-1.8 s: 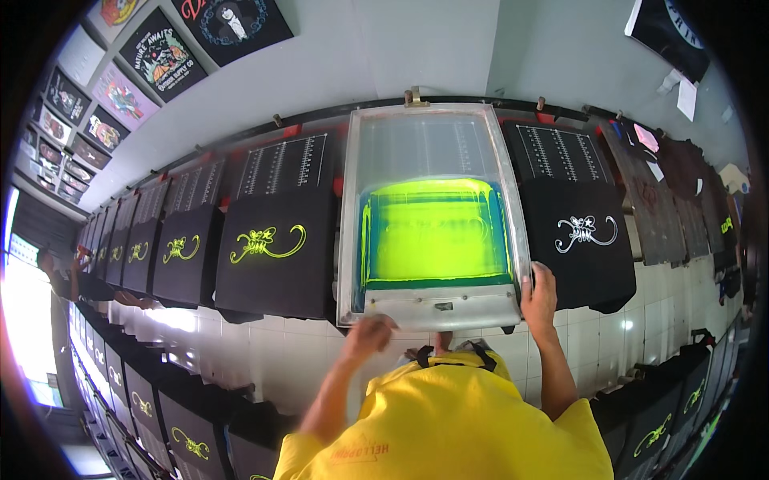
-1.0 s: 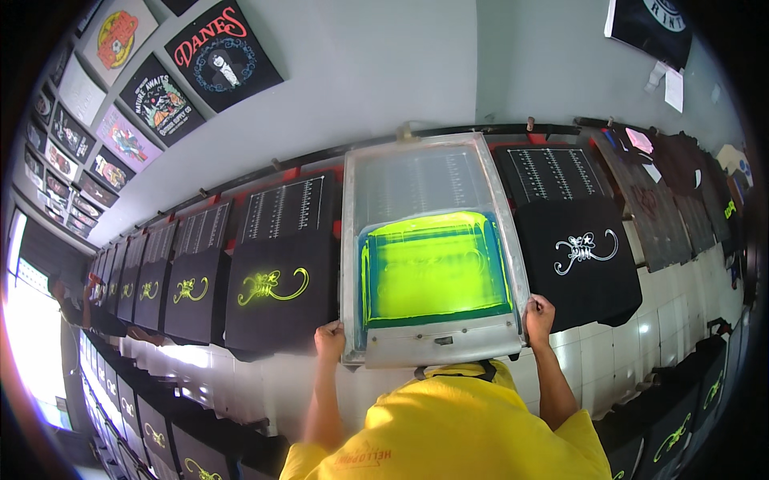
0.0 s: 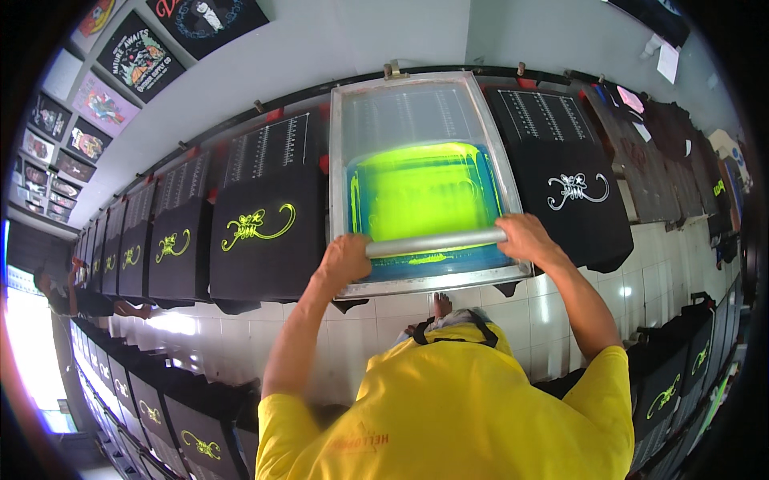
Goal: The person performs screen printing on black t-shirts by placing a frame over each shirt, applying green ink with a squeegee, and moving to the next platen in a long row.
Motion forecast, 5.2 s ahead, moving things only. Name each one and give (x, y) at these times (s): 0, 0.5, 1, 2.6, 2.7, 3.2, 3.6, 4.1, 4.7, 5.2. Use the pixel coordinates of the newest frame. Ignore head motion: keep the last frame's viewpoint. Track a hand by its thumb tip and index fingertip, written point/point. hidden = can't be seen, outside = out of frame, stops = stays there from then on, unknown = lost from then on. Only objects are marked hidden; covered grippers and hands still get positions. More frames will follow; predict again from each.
metal-handled squeegee: (434, 244) (437, 268) (422, 182) (420, 177) (422, 191) (430, 273) (435, 277) (430, 281) stops
left hand: (359, 259)/(367, 248) (362, 278)/(372, 262) (354, 197)/(362, 186) (351, 190)/(360, 180) (351, 208)/(359, 194) (362, 292)/(370, 270) (370, 303)/(373, 273) (328, 268)/(328, 268) (326, 266)/(327, 267) (321, 265)/(322, 262)
right hand: (504, 245)/(503, 234) (507, 266)/(504, 258) (488, 182)/(486, 174) (487, 176)/(486, 170) (493, 192)/(492, 185) (497, 282)/(495, 261) (488, 294)/(495, 263) (527, 243)/(522, 239) (522, 237)/(518, 241) (524, 230)/(521, 228)

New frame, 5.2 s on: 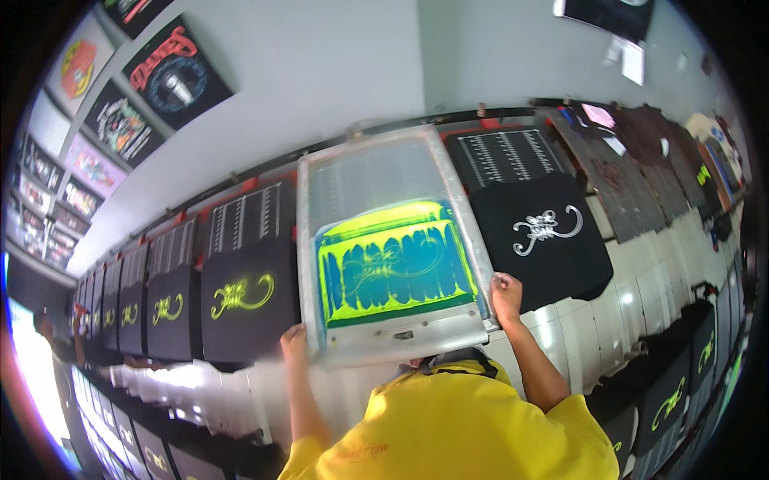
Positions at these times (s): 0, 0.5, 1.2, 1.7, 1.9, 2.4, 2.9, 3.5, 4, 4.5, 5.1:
aluminium screen printing frame: (387, 236) (453, 217) (536, 208) (533, 205) (532, 206) (533, 205) (526, 208) (537, 206) stops
metal-handled squeegee: (402, 336) (476, 324) (562, 295) (557, 291) (557, 291) (558, 292) (552, 295) (564, 288) (575, 284) (568, 275) (547, 196)
left hand: (303, 329)/(305, 325) (356, 326)/(356, 321) (469, 299)/(465, 298) (464, 295)/(458, 295) (463, 295)/(458, 295) (465, 295)/(460, 294) (461, 294)/(455, 295) (471, 289)/(464, 292) (539, 324)/(542, 325) (560, 301)/(564, 306) (559, 304)/(561, 323)
right hand: (496, 278)/(493, 276) (553, 262)/(549, 258) (607, 245)/(604, 243) (602, 242)/(600, 239) (601, 243)/(600, 240) (602, 244)/(599, 241) (597, 245)/(595, 243) (607, 238)/(604, 230) (592, 296)/(580, 279) (584, 276)/(583, 262) (560, 202)/(557, 190)

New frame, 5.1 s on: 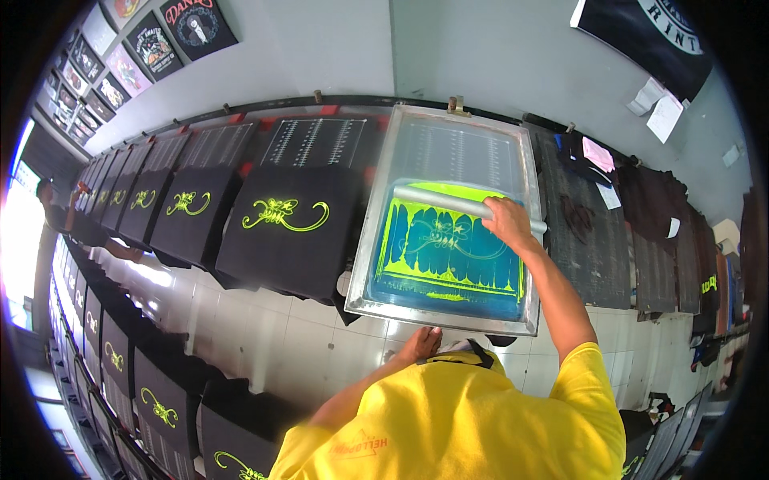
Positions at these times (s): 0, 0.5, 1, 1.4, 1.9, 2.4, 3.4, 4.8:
metal-handled squeegee: (464, 206) (461, 212) (445, 300) (448, 311) (450, 312) (447, 314) (448, 312) (452, 265)
left hand: (438, 326)/(436, 347) (436, 326)/(433, 343) (436, 330)/(435, 337) (436, 332)/(439, 338) (380, 300)/(387, 299) (349, 274)/(348, 276) (381, 320)/(387, 296) (383, 259)/(395, 247)
right hand: (486, 221)/(487, 207) (482, 225)/(483, 214) (467, 327)/(470, 306) (456, 341)/(467, 312) (536, 295)/(542, 286) (536, 294)/(536, 291) (504, 348)/(509, 318) (515, 287)/(512, 277)

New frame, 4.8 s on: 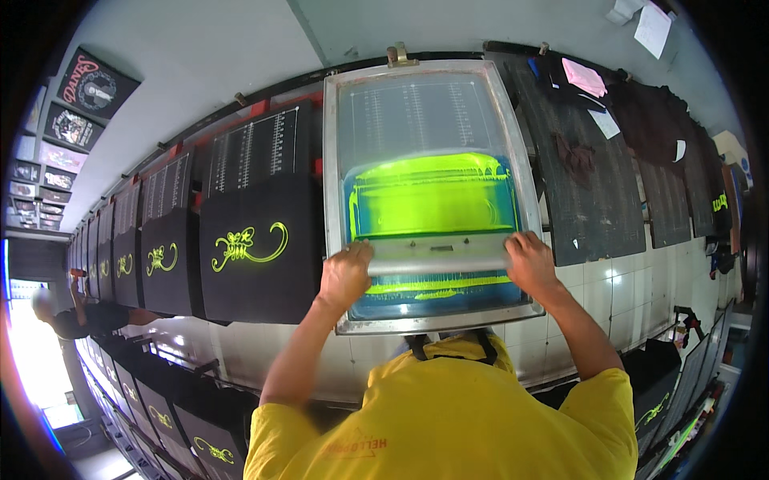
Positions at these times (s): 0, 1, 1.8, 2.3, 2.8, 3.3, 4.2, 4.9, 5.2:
metal-handled squeegee: (437, 256) (443, 305) (430, 193) (443, 285) (442, 311) stops
left hand: (360, 266)/(369, 249) (367, 321)/(376, 302) (350, 207)/(357, 196) (358, 294)/(367, 281) (370, 330)/(378, 308) (336, 297)/(326, 288) (332, 284)/(334, 294) (328, 278)/(329, 287) (328, 277)/(328, 290)
right hand: (516, 258)/(511, 248) (519, 305)/(516, 296) (504, 189)/(503, 182) (521, 278)/(518, 267) (496, 323)/(505, 296) (540, 263)/(539, 263) (541, 256)/(538, 256) stops

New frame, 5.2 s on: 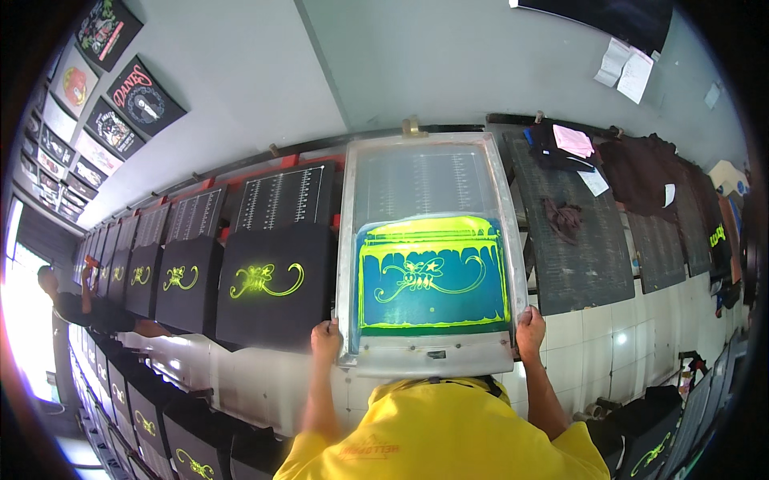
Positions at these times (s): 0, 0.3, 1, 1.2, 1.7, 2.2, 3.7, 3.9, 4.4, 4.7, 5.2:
aluminium screen printing frame: (428, 244) (430, 243) (515, 253) (569, 283) (629, 361) (667, 367) hidden hidden hidden hidden hidden
metal-handled squeegee: (435, 355) (435, 351) (498, 375) (523, 395) (539, 429) (584, 416) (708, 358) (716, 353) (730, 343) hidden hidden
left hand: (335, 318)/(333, 330) (336, 315)/(332, 329) (397, 315)/(400, 318) (453, 311)/(452, 312) (541, 324)/(537, 322) (605, 309)/(599, 311) (730, 305)/(726, 305) (735, 304)/(731, 305) unknown
right hand: (528, 309)/(525, 309) (528, 305)/(523, 306) (601, 347)/(593, 351) (622, 398)/(615, 395) (589, 475)/(584, 469) (603, 478)/(594, 478) (689, 429)/(686, 424) (699, 421)/(697, 417) unknown

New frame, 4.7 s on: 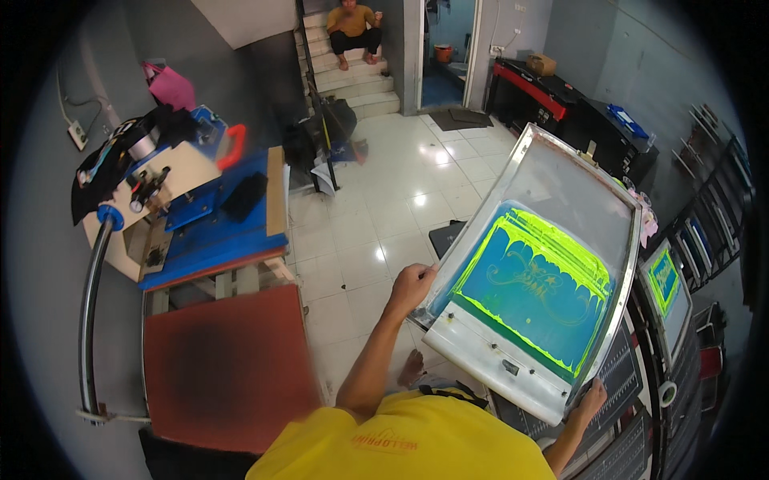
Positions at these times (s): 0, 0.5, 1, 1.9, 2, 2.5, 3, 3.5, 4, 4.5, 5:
aluminium screen printing frame: (543, 262) (479, 186) (433, 147) (456, 96) (465, 92) (521, 81) (566, 94) (601, 107) (628, 128) (650, 154) (667, 181)
metal-handled squeegee: (500, 365) (425, 274) (375, 203) (411, 120) (420, 115) (476, 94) (519, 95) (555, 100) (585, 111) (611, 130) (632, 148)
left hand: (435, 263)/(429, 275) (374, 193)/(372, 207) (349, 151)/(345, 160) (384, 87)/(386, 96) (395, 83)/(397, 91) (467, 65)/(468, 71) (528, 72)/(529, 77) (571, 78)/(570, 84) (607, 97)/(603, 100) (636, 122)/(630, 124) (658, 148)/(654, 152)
right hand: (597, 376)/(588, 384) (535, 308)/(524, 317) (456, 228)/(453, 232) (470, 134)/(472, 138) (478, 129)/(480, 133) (520, 119)/(523, 124) (544, 124)/(547, 130) (570, 134)/(573, 140) (591, 145)/(592, 151) (609, 157)/(609, 163) (627, 173)/(626, 181)

